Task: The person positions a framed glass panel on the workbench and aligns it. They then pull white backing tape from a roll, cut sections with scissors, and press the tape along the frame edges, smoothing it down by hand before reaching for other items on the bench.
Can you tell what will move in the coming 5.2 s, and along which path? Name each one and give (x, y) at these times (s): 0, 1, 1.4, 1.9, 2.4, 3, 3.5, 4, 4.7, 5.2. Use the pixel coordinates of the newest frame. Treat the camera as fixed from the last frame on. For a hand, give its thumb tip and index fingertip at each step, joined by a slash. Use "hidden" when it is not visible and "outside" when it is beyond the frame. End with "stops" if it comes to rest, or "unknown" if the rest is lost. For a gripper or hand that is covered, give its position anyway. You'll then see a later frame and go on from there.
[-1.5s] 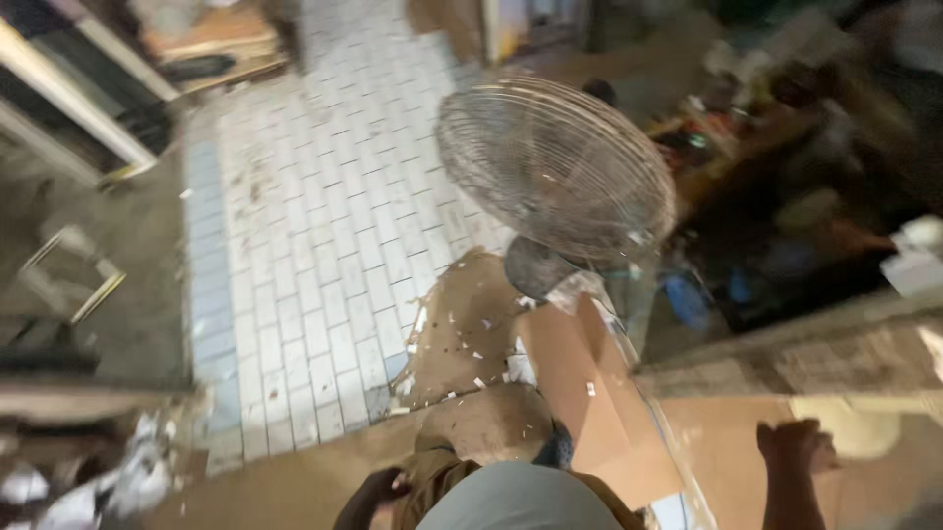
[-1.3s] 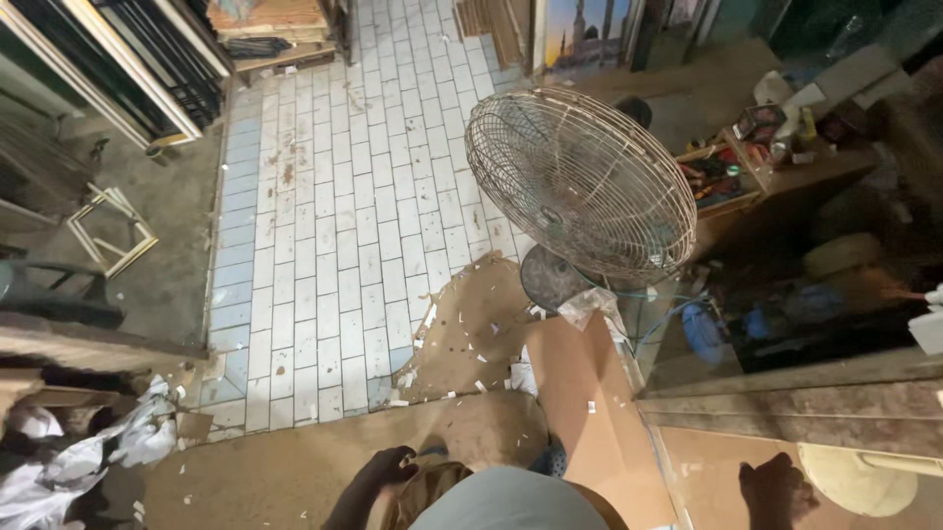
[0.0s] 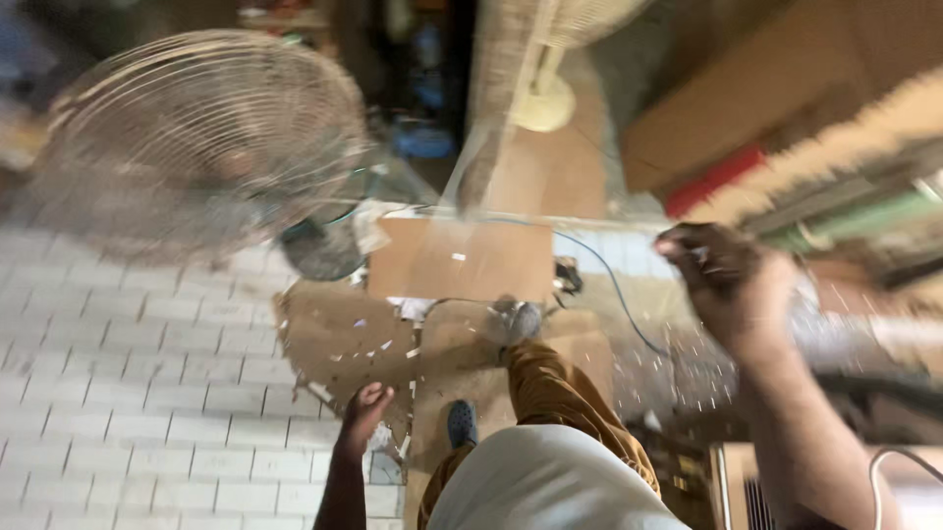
clear glass sheet: (516, 280) outside outside outside outside outside outside outside outside outside
left hand: (400, 374)/(388, 368) (771, 430)/(765, 422) (843, 506)/(838, 484) (839, 520)/(831, 495) (830, 515)/(822, 489) (818, 504)/(820, 480) (821, 514)/(825, 496) (834, 507)/(850, 489) (816, 496)/(829, 486) (819, 503)/(831, 494)
right hand: (665, 250)/(673, 244) outside outside outside outside outside outside outside outside outside

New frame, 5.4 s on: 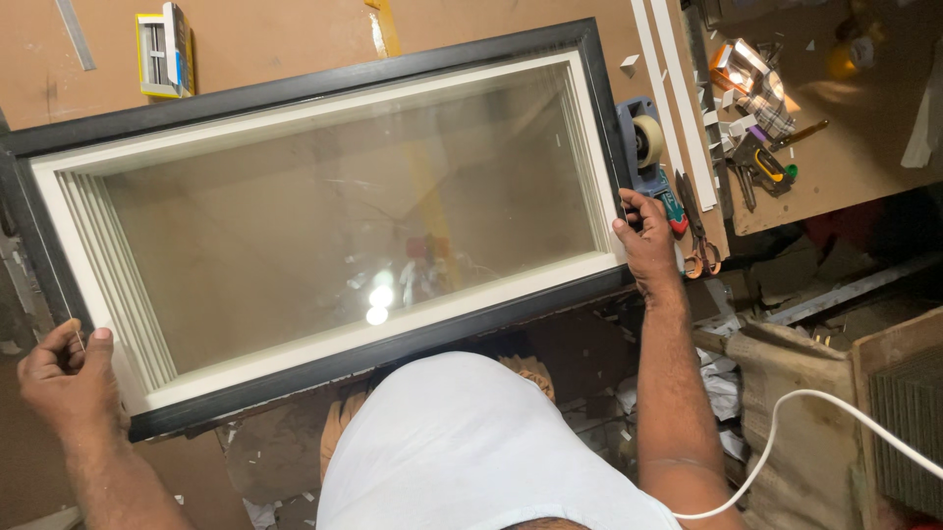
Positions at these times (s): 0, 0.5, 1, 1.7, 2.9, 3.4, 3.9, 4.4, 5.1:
clear glass sheet: (333, 230) (371, 207) (384, 211) (369, 206) (348, 230) (349, 228) (348, 225) (347, 225) (382, 205)
left hand: (109, 336)/(83, 327) (107, 318)/(72, 305) (99, 326)/(61, 313) (97, 336)/(70, 317) (95, 350)/(78, 343) (90, 353)/(74, 344) (92, 351)/(77, 338) (101, 352)/(88, 340) (119, 329)/(79, 304)

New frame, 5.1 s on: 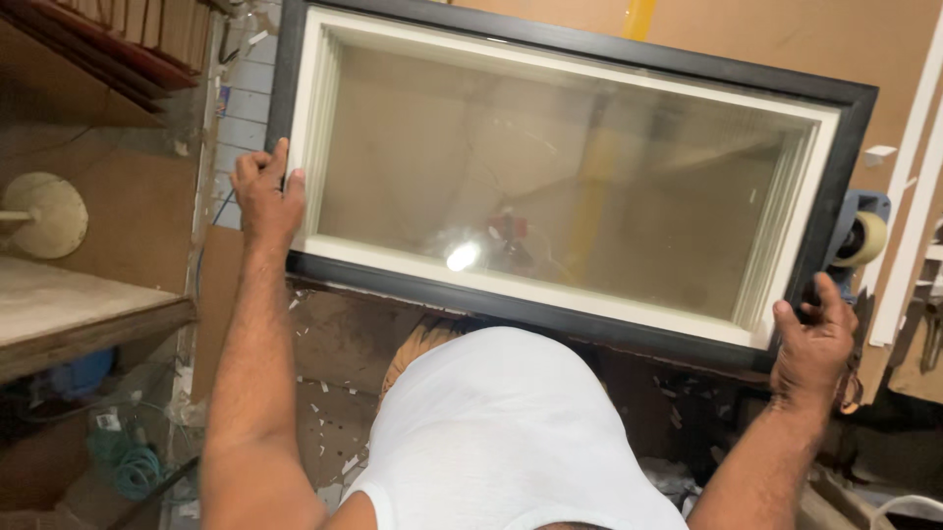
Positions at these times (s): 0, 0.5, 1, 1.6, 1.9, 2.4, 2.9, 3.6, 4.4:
black and white picture frame: (553, 180) (538, 180) (544, 191) (539, 186) (543, 174) (553, 183) (553, 183) (553, 183) (484, 189)
left hand: (302, 177)/(287, 142) (268, 256)/(249, 237) (254, 249)/(248, 244) (253, 239)/(248, 232) (261, 237)/(254, 228) (322, 157)/(294, 116) (352, 53)/outside (321, 22)/(335, 1) (326, 7)/outside
right hand: (775, 308)/(816, 278) (772, 362)/(795, 356) (790, 356)/(808, 354) (790, 358)/(799, 350) (780, 352)/(805, 350) (767, 354)/(797, 353) (641, 418)/(674, 429) (372, 382)/(399, 374) (296, 268)/(321, 290)

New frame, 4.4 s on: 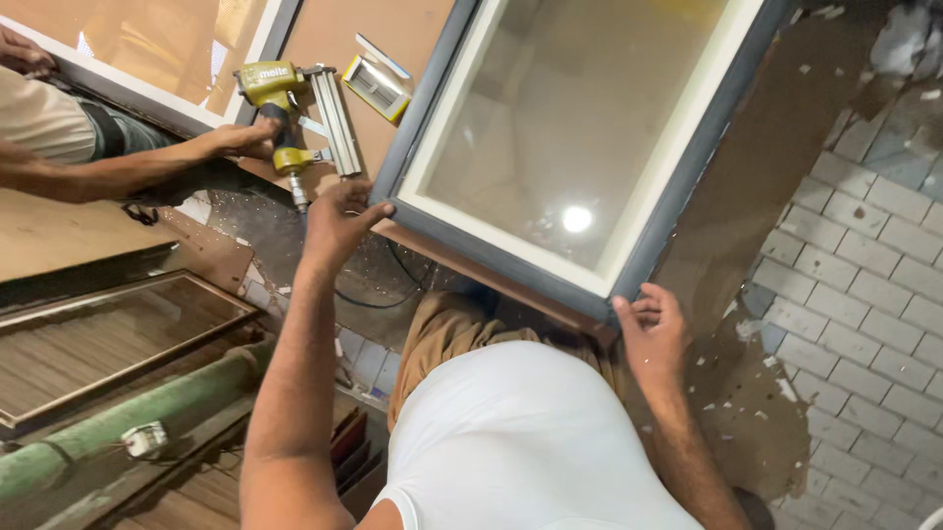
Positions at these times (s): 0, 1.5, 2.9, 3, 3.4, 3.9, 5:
clear glass sheet: (582, 96) (594, 80) (604, 65) (604, 63) (595, 11) stops
black and white picture frame: (582, 96) (594, 80) (606, 64) (606, 62) (600, 29) (599, 4) (599, 4)
left hand: (389, 205)/(369, 186) (383, 180)/(390, 172) (404, 231)/(388, 210) (405, 231)/(390, 210) (407, 215)/(366, 214) (447, 188)/(410, 171) (782, 112)/(771, 52)
right hand: (615, 302)/(641, 287) (621, 293)/(621, 282) (602, 325)/(632, 331) (602, 325)/(631, 332) (621, 303)/(640, 336) (658, 340)/(658, 347) (920, 312)/(911, 301)

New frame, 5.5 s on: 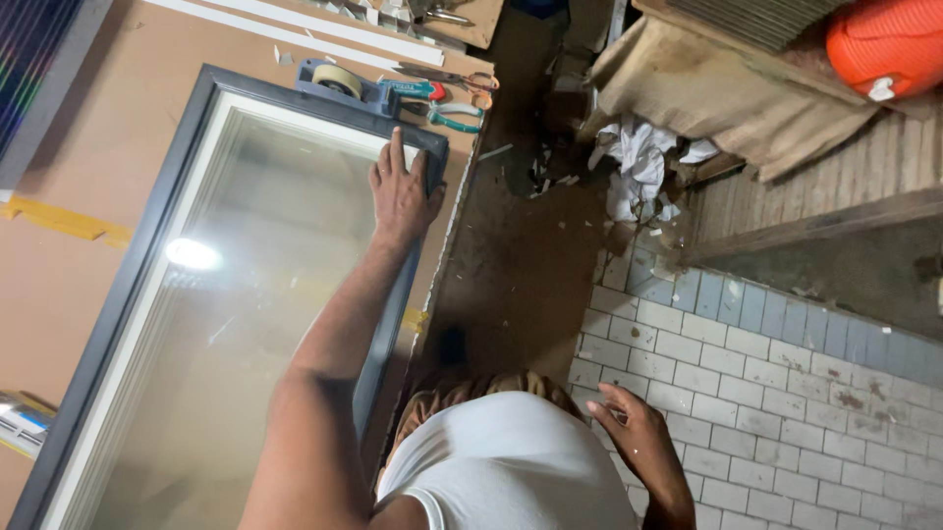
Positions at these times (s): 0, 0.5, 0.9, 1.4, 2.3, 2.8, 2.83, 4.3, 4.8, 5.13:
long white strip: (273, 32) (273, 32) (273, 32) (273, 32) outside (297, 78) (290, 81) (271, 28) (292, 10) (314, 7)
long white strip: (324, 24) (324, 24) (324, 24) (324, 24) (324, 24) (324, 24) (324, 24) outside outside outside
left hand: (441, 194)/(421, 158) (437, 164)/(417, 125) (430, 144)/(418, 119) (430, 119)/(417, 110) (420, 60)/(393, 50) (404, 59)/(392, 64) (405, 62)/(393, 69) outside (443, 18)/(428, 5) (483, 14)/outside
right hand: (591, 408)/(603, 388) (539, 262)/(545, 241) (491, 101)/(486, 87) (361, 43)/(370, 38) (347, 13)/(334, 2) outside outside outside outside (515, 10)/outside

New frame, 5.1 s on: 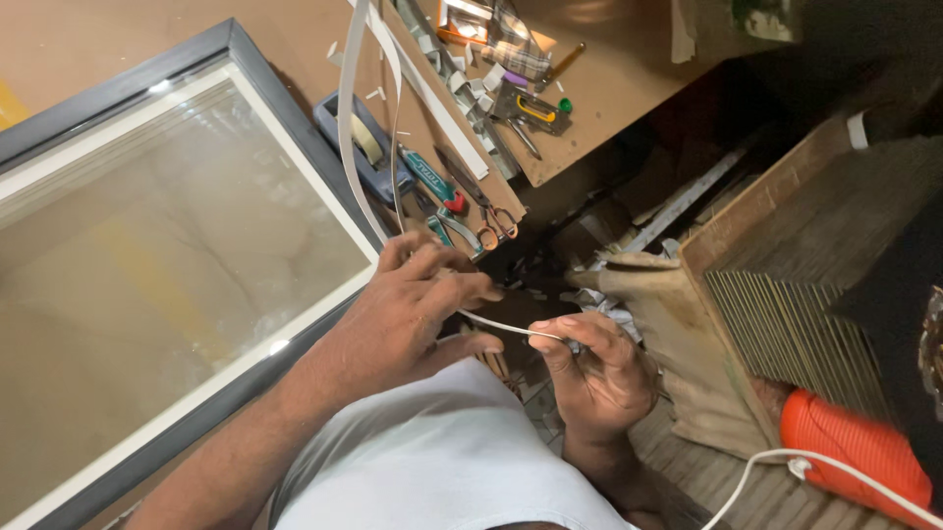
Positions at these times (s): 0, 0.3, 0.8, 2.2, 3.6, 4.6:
long white strip: (349, 162) (356, 220) (329, 236) (246, 199) (394, 115) (610, 68)
long white strip: (395, 140) (396, 211) (349, 231) (287, 206) (499, 164) (845, 40)
copper-handled scissors: (483, 205) (483, 205) (483, 205) (473, 211) (576, 342) (673, 242)
left hand: (492, 346)/(484, 302) (519, 376)/(494, 357) (498, 378)/(469, 361) (372, 307)/(352, 301) (594, 312)/(545, 292) (753, 235)/(702, 224)
right hand: (535, 337)/(567, 323) (543, 363)/(594, 354) (519, 358)/(541, 355) (456, 251)/(466, 238) (518, 425)/(550, 342) (628, 282)/(665, 290)

